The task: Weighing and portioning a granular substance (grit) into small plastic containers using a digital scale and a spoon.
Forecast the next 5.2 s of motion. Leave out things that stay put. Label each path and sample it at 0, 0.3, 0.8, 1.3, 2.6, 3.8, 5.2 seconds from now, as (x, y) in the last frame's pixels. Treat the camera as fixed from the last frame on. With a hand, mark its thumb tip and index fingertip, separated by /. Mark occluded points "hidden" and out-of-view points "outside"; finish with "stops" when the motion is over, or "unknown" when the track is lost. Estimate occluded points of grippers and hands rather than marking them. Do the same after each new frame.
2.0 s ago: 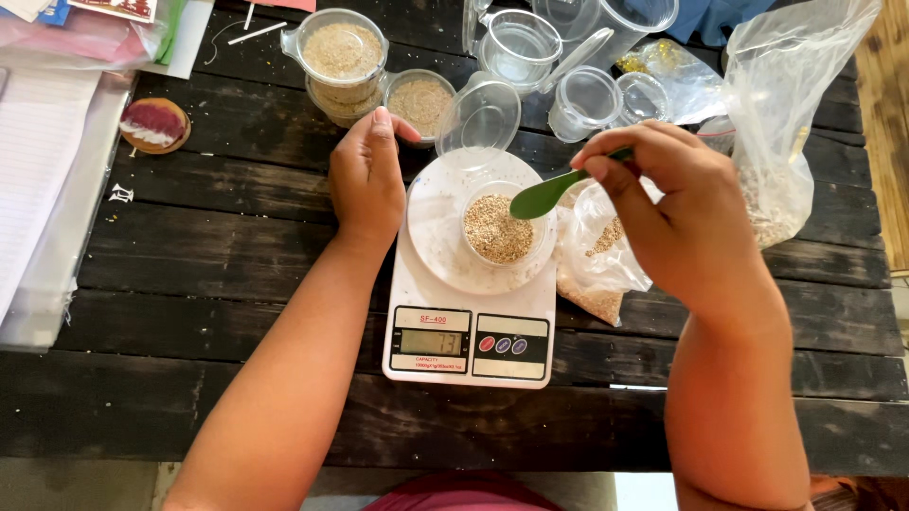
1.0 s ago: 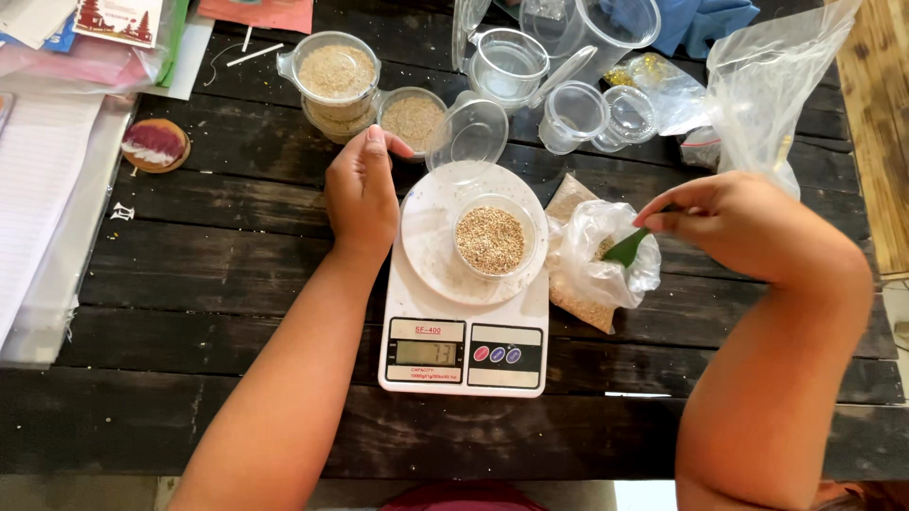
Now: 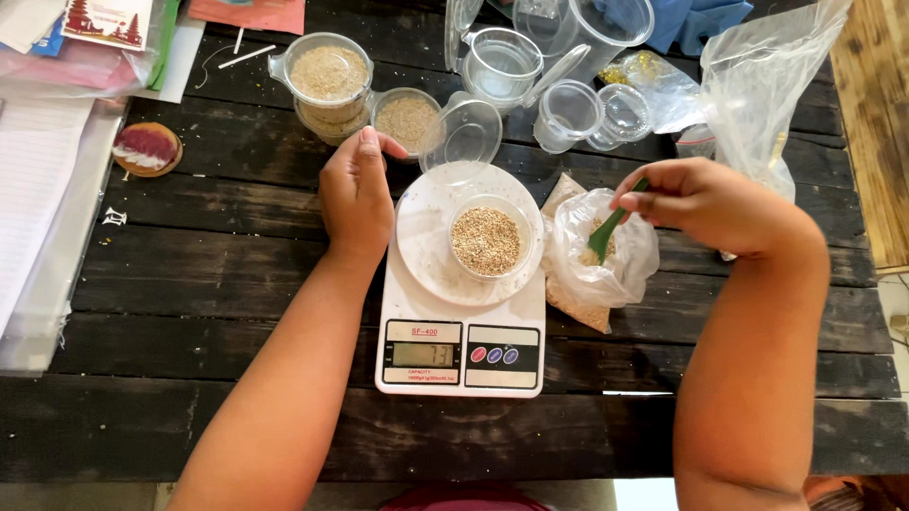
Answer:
green plastic spoon: (612, 223) (631, 217) (660, 193) (604, 189) (577, 175) (570, 176) (564, 179)
right hand: (621, 200)/(615, 218) (665, 183)/(646, 195) (703, 149)/(686, 167) (656, 145)/(637, 157) (639, 141)/(617, 149) (630, 142)/(609, 148) (619, 145)/(596, 153)

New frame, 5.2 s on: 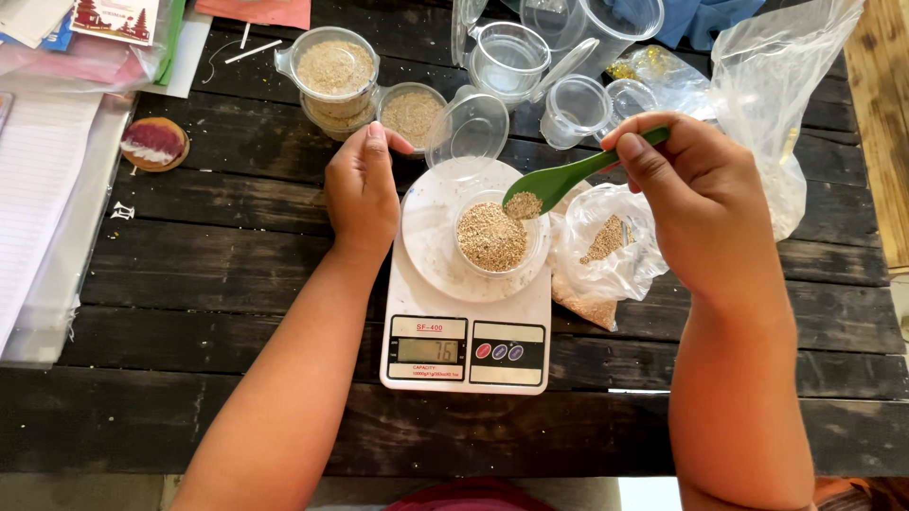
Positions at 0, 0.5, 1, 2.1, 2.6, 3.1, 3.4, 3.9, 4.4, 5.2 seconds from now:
green plastic spoon: (571, 175) (573, 174) (575, 172) (673, 200) (611, 212) (619, 206) (640, 193) (646, 197) (663, 187) (586, 182)
right hand: (628, 140)/(604, 148) (633, 139)/(609, 148) (636, 138)/(613, 146) (711, 175)/(696, 182) (623, 194)/(617, 206) (642, 184)/(626, 187) (673, 165)/(657, 176) (682, 169)/(663, 177) (705, 150)/(686, 158) (643, 149)/(618, 156)

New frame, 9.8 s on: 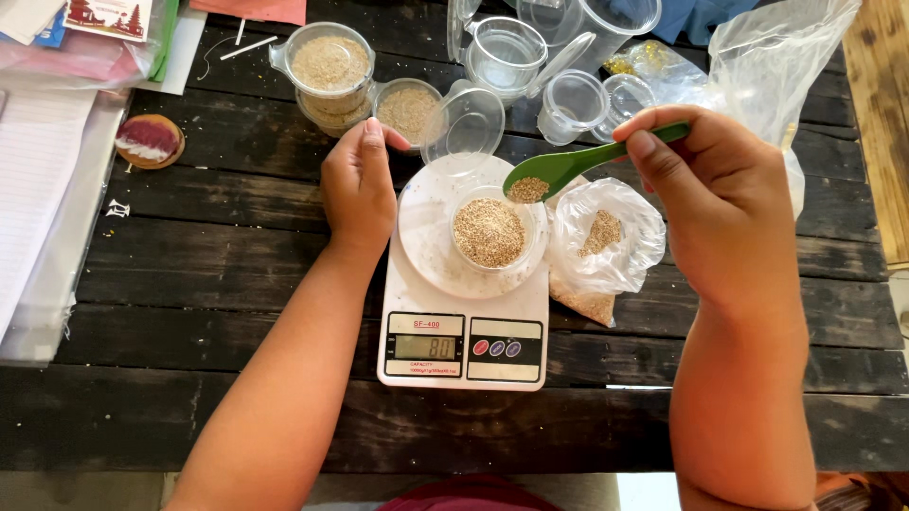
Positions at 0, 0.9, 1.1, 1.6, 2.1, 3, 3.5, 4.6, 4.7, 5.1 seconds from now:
green plastic spoon: (577, 165) (575, 165) (573, 165) (561, 173) (524, 216) (657, 211) (625, 233) (626, 215) (631, 210) (659, 192)
right hand: (637, 138)/(616, 139) (634, 139)/(616, 141) (633, 140)/(617, 140) (618, 155)/(602, 158) (565, 194)/(544, 202) (698, 191)/(675, 195) (629, 218)/(626, 238) (660, 182)/(640, 195) (669, 176)/(647, 187) (702, 155)/(681, 167)

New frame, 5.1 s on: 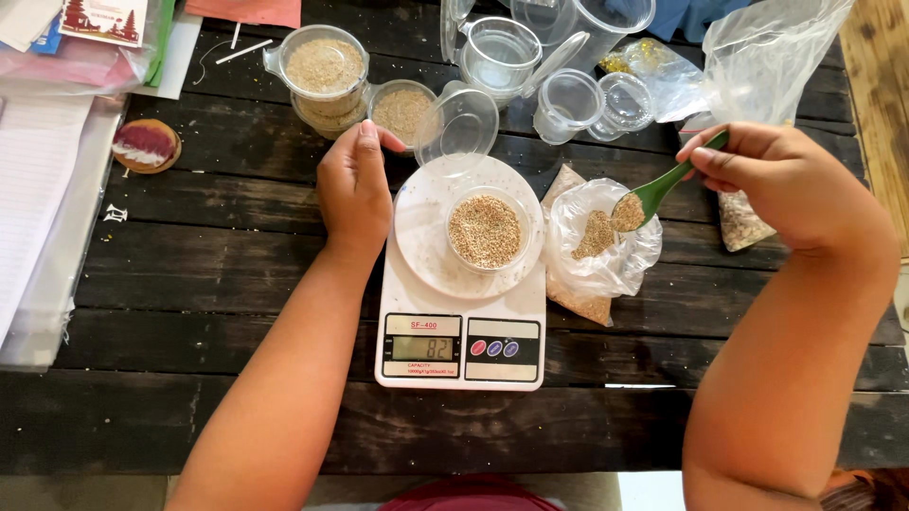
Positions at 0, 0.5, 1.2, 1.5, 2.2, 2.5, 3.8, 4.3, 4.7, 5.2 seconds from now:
green plastic spoon: (656, 190) (628, 179) (560, 177) (562, 170) (561, 169) (560, 171) (561, 167) (564, 165) (633, 209) (598, 237)
right hand: (698, 152)/(678, 165) (676, 142)/(655, 146) (611, 143)/(592, 150) (615, 139)/(596, 144) (613, 139)/(595, 140) (613, 140)/(597, 141) (612, 138)/(596, 142) (611, 153)/(595, 154) (668, 194)/(642, 204) (603, 229)/(598, 254)

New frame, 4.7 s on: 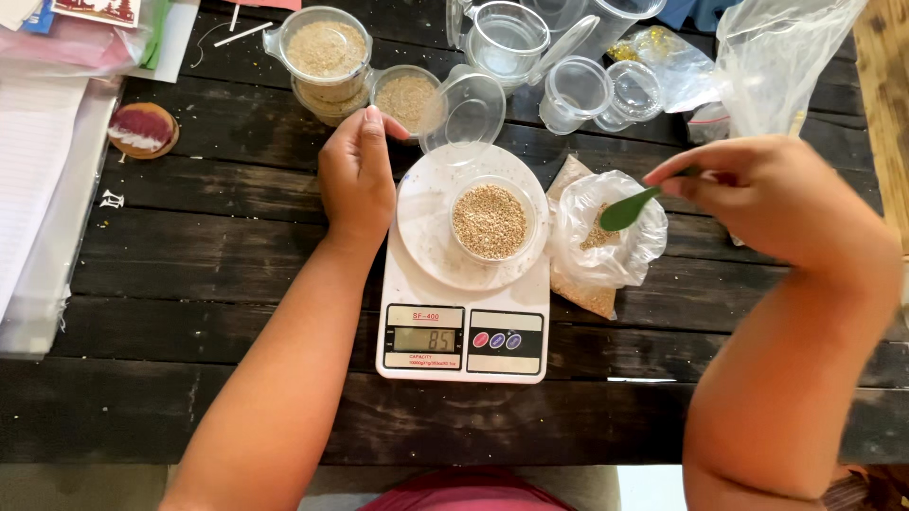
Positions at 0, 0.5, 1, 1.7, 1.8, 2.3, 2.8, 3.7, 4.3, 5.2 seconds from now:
green plastic spoon: (641, 200) (604, 229) (609, 212) (657, 183) (664, 168) (573, 169) (566, 164) (576, 158) (571, 163) (607, 196)
right hand: (677, 185)/(650, 196) (609, 220)/(603, 246) (625, 184)/(609, 204) (699, 145)/(679, 156) (712, 132)/(693, 137) (627, 137)/(606, 141) (616, 132)/(592, 140) (636, 126)/(612, 131) (623, 165)/(602, 155) (626, 172)/(607, 184)

